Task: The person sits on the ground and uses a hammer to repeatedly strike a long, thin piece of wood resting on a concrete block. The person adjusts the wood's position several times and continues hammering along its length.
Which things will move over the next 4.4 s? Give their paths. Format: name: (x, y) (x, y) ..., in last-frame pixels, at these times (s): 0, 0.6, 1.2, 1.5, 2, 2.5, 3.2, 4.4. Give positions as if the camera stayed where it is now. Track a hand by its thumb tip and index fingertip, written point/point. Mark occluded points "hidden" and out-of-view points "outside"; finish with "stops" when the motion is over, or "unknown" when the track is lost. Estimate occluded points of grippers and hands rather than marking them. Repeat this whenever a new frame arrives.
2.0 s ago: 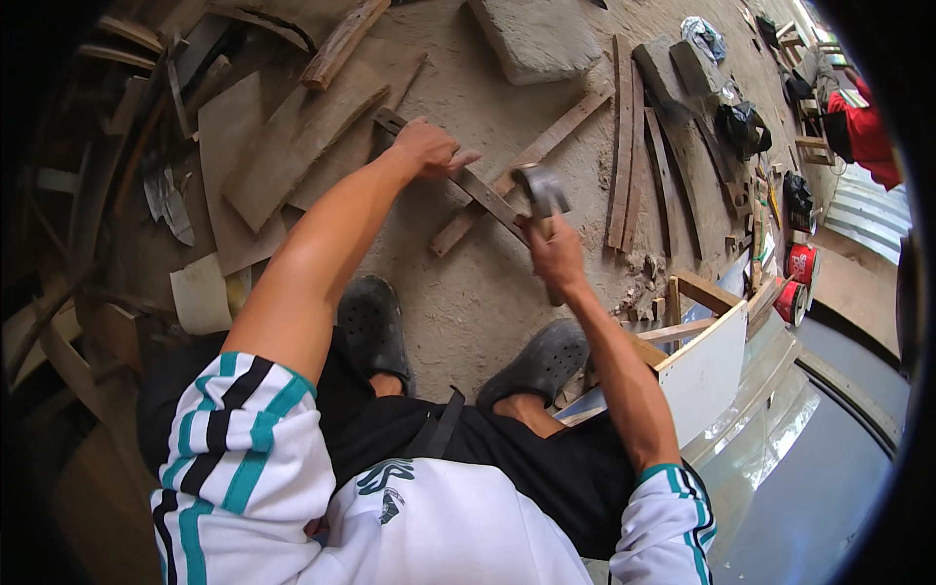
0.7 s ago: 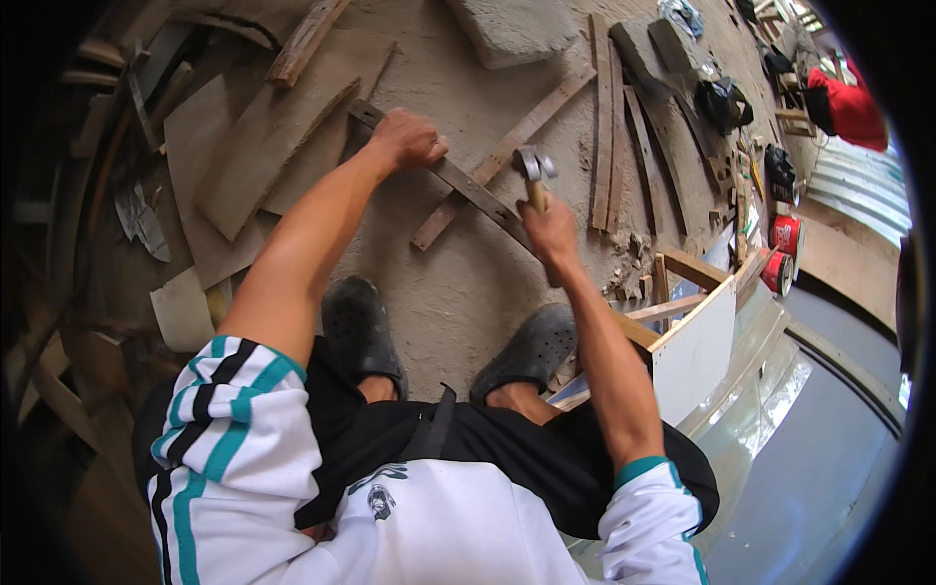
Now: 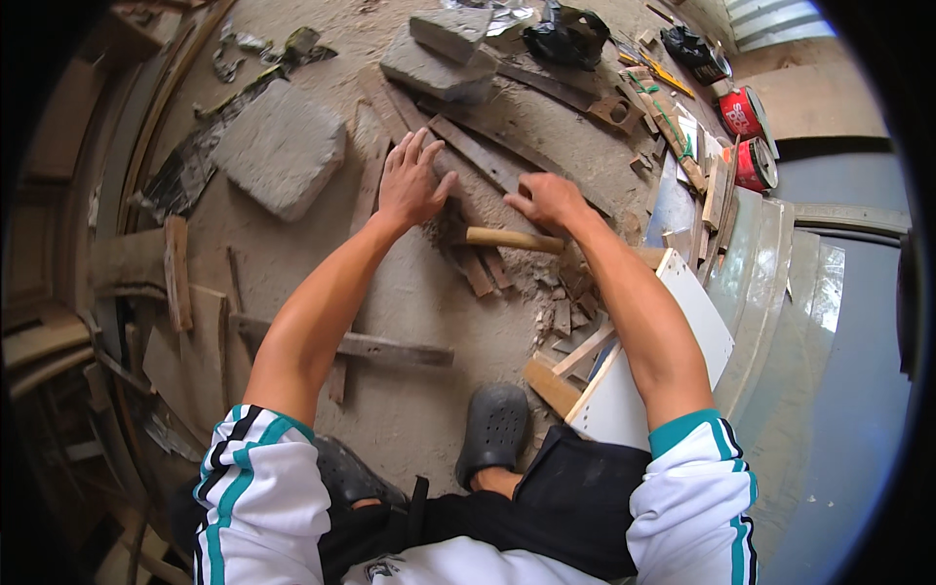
claw hammer with wooden handle: (494, 237) (494, 237) (494, 237) (494, 237) (494, 237) (494, 237) (485, 226) (471, 234)
left hand: (453, 174)/(441, 142) (478, 147)/(475, 121) (477, 150)/(473, 123) unknown
right hand: (512, 199)/(530, 192) (582, 77)/(583, 74) (516, 70)/(517, 71) (521, 61)/(521, 60) (497, 95)/(483, 93) (344, 247)/(345, 241) (510, 227)/(516, 200) (483, 243)/(494, 223)

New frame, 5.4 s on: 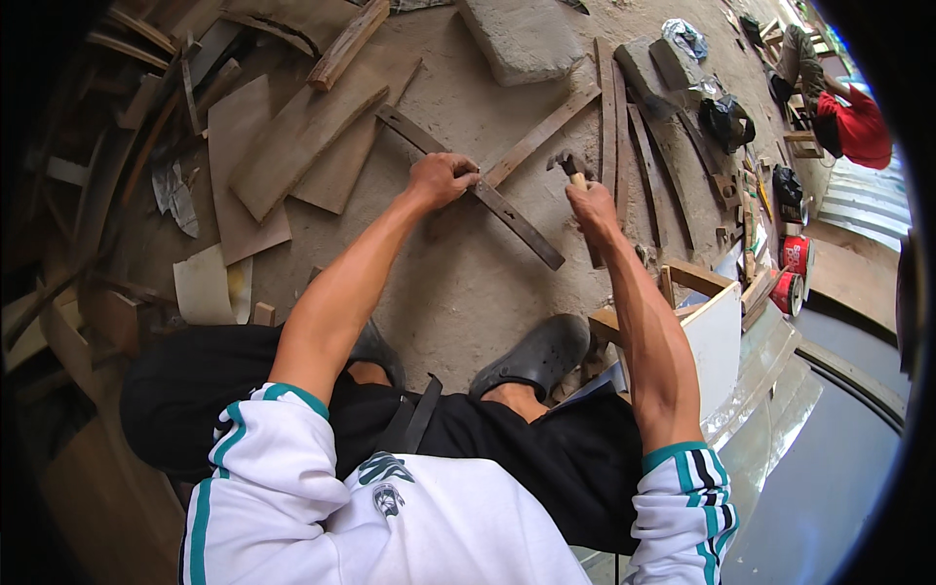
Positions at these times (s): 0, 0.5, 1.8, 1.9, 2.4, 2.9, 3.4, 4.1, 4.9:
claw hammer with wooden handle: (579, 183) (552, 198) (537, 224) (538, 224) (538, 223) (537, 221) (524, 205) (507, 204) (504, 204)
right hand: (571, 188)/(577, 194) (540, 201)/(541, 211) (513, 230)/(537, 230) (513, 230)/(537, 229) (512, 230)/(536, 228) (512, 229)/(536, 227) (502, 210)/(510, 212) (491, 208)/(498, 205) (489, 209)/(498, 204)

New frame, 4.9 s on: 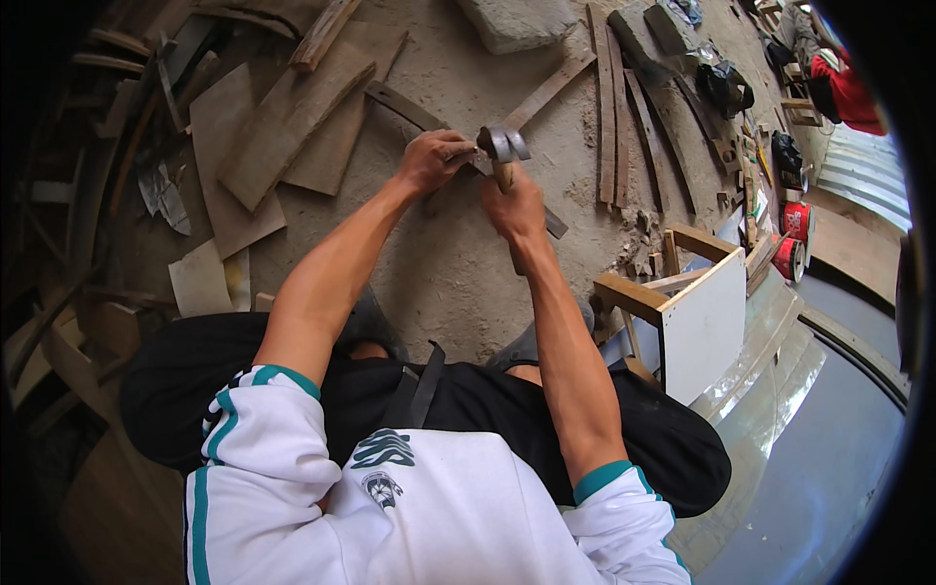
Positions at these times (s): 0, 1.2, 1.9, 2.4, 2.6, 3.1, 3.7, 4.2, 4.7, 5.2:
claw hammer with wooden handle: (505, 173) (503, 179) (524, 177) (511, 181) (518, 179) (514, 176) (527, 184) (512, 187) (518, 180) (500, 184)
left hand: (472, 156)/(475, 146) (473, 159)/(478, 151) (467, 145)/(476, 135) (472, 124)/(448, 130) (469, 125)/(450, 131) (466, 125)/(449, 128) (478, 163)/(477, 148) stops
right hand: (489, 178)/(498, 173) (488, 181)/(494, 173) (506, 180)/(512, 184) (491, 185)/(500, 180) (498, 178)/(509, 176) (491, 178)/(500, 181) (511, 185)/(514, 199) (492, 187)/(500, 189) (491, 174)/(501, 175) (488, 184)/(495, 182)

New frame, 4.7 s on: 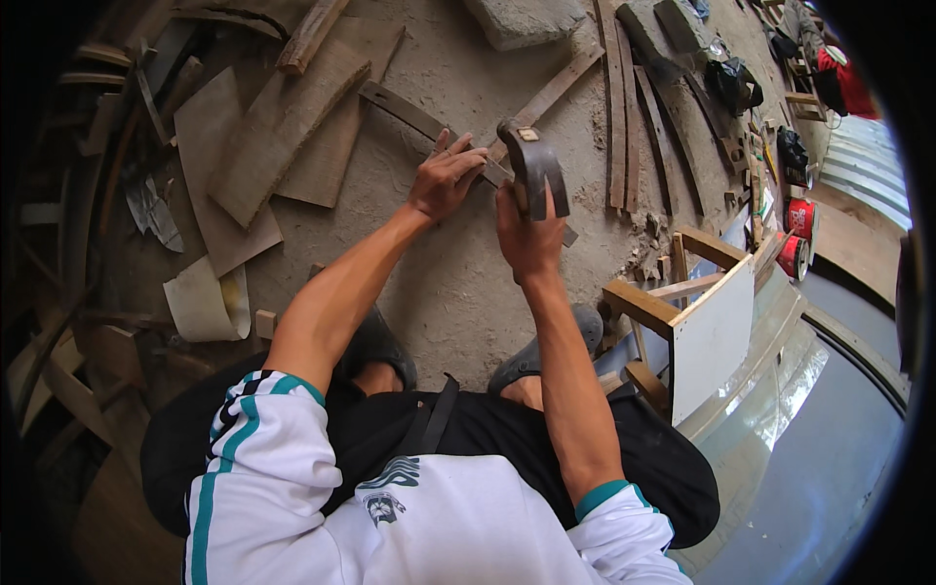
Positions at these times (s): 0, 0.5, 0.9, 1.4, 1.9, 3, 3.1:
claw hammer with wooden handle: (526, 193) (507, 196) (512, 193) (523, 193) (524, 199) (513, 196) (517, 196)
dark wooden strip with holes: (487, 168) (487, 168) (487, 168) (487, 168) (468, 156) stops
left hand: (480, 168)/(481, 160) (479, 167)/(481, 160) (480, 168)/(480, 162) (464, 128)/(465, 120) (466, 125)/(439, 131) (458, 126)/(436, 131) (456, 127)/(434, 132)

